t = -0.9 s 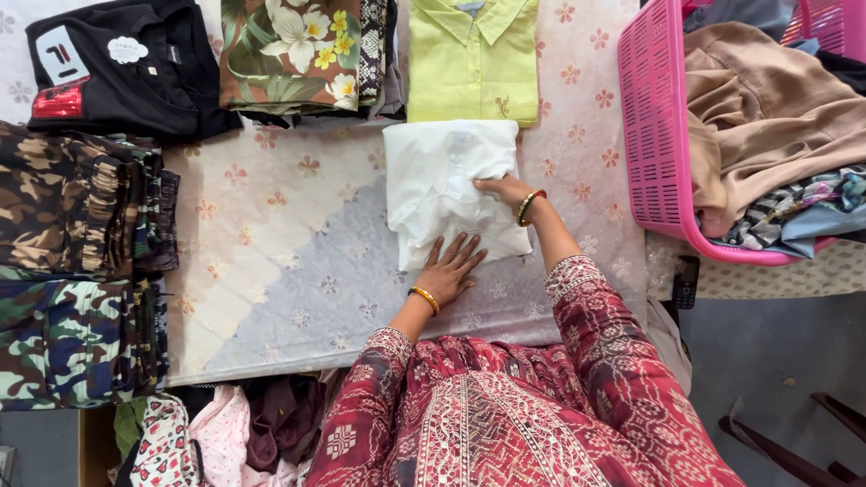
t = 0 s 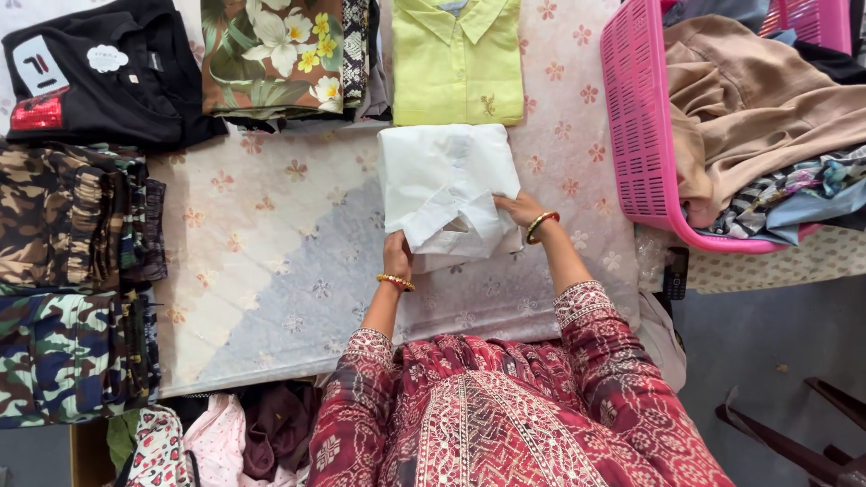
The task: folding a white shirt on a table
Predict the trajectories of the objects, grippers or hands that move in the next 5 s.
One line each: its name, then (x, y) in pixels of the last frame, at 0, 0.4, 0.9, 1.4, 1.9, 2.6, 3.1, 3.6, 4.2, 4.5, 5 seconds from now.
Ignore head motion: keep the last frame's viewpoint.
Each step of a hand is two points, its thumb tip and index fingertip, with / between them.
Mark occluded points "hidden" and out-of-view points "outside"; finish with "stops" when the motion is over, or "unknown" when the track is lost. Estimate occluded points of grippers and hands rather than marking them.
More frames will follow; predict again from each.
white collared shirt: (449, 192) (440, 188) (444, 197) (446, 198) (449, 227) (449, 230) (449, 227) (452, 229) stops
left hand: (406, 230)/(415, 227) (367, 226)/(361, 220) (400, 234)/(399, 249) (402, 241)/(381, 226) (400, 258)/(376, 225) (442, 218)/(438, 184) (442, 218)/(423, 180) (399, 187)/(369, 165) (394, 183)/(373, 157) (395, 185)/(378, 162) (394, 184)/(376, 163)
right hand: (493, 197)/(489, 194) (484, 219)/(486, 214) (498, 212)/(501, 211) (504, 217)/(523, 200) (497, 249)/(504, 242) (453, 219)/(460, 183) (462, 209)/(479, 175) (496, 172)/(517, 156) (493, 168)/(513, 160) (500, 174)/(517, 173) (498, 177)/(510, 170)

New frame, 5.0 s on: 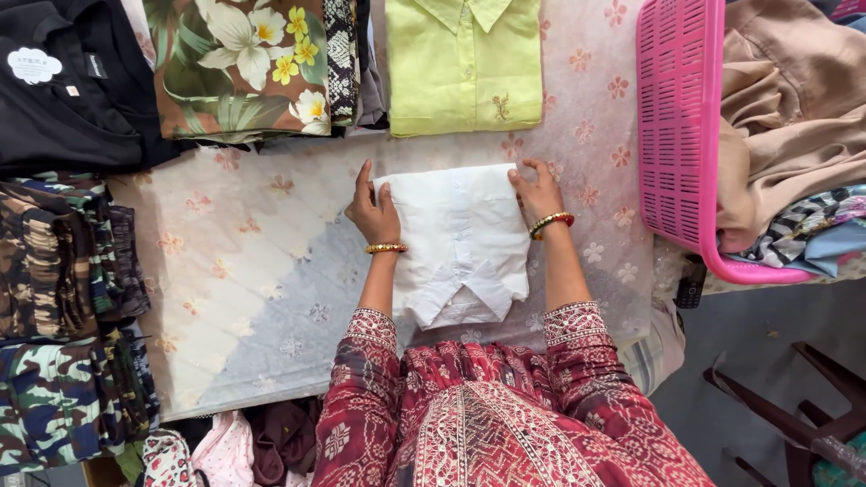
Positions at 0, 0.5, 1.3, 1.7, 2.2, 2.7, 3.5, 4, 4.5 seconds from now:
white collared shirt: (455, 242) (456, 239) (456, 241) (453, 236) (455, 242) (452, 238) (451, 243) (452, 245) (495, 214)
left hand: (388, 184)/(367, 163) (388, 186)/(368, 162) (427, 233)/(410, 201) (427, 241)/(412, 209) (414, 284)/(399, 256) (398, 300)/(384, 288) (402, 303)/(379, 265) (407, 310)/(416, 281) (438, 293)/(446, 241)
right hand: (510, 173)/(525, 160) (510, 177)/(530, 146) (517, 236)/(528, 223) (510, 229)/(512, 218) (517, 269)/(527, 253) (515, 281)/(526, 274) (504, 274)/(506, 251) (505, 275)/(502, 253) (544, 252)/(545, 207)

